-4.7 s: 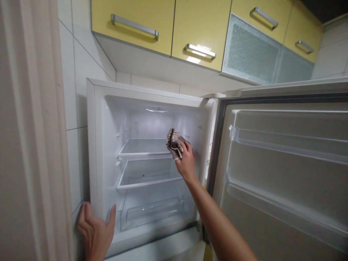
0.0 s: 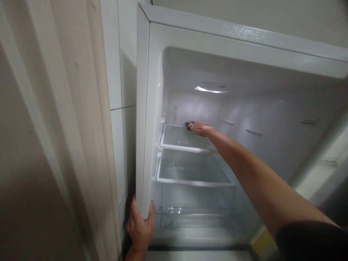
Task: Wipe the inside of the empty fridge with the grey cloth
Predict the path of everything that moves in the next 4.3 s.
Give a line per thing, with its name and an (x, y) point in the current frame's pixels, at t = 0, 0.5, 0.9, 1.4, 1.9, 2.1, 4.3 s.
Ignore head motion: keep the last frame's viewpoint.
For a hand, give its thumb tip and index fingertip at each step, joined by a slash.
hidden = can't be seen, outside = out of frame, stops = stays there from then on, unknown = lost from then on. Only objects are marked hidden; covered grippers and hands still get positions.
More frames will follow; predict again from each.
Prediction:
grey patterned cloth: (194, 128) (193, 134) (185, 135) (176, 138) (178, 140) (179, 141) hidden
right hand: (184, 127)/(185, 127) (194, 136)/(192, 136) unknown

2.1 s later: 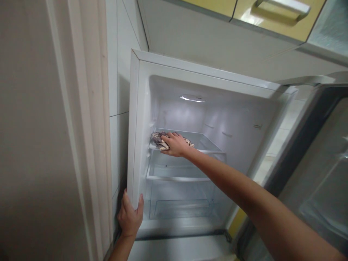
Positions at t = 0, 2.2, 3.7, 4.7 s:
grey patterned cloth: (166, 141) hidden hidden (219, 143)

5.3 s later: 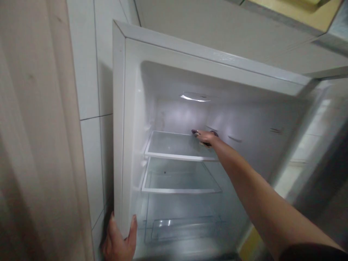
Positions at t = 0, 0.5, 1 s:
grey patterned cloth: (206, 136) (199, 137) (193, 138)

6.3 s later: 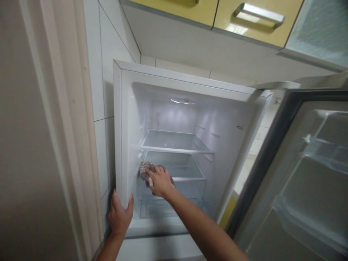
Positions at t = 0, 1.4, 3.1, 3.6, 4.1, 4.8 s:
grey patterned cloth: (152, 175) (168, 161) (171, 160) (156, 146) (181, 151) (157, 170)
right hand: (149, 180)/(145, 166) (159, 167)/(157, 164) (166, 161)/(166, 159) (152, 147)/(154, 139) (176, 152)/(175, 150) (153, 178)/(151, 174)

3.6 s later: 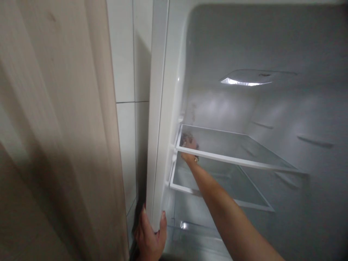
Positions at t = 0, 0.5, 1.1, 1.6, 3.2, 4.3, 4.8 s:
grey patterned cloth: (189, 145) (225, 157) (194, 180) (211, 174) (231, 148) hidden hidden
right hand: (184, 146)/(186, 137) (217, 157)/(214, 153) (190, 191)/(185, 183) (200, 176)/(198, 169) (227, 147)/(228, 141) unknown

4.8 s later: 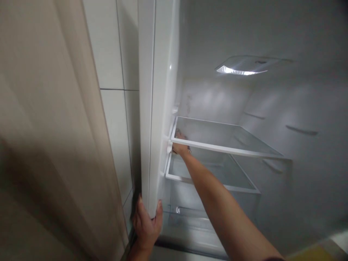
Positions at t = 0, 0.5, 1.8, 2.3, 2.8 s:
grey patterned cloth: hidden hidden (219, 159) (201, 155) (185, 152)

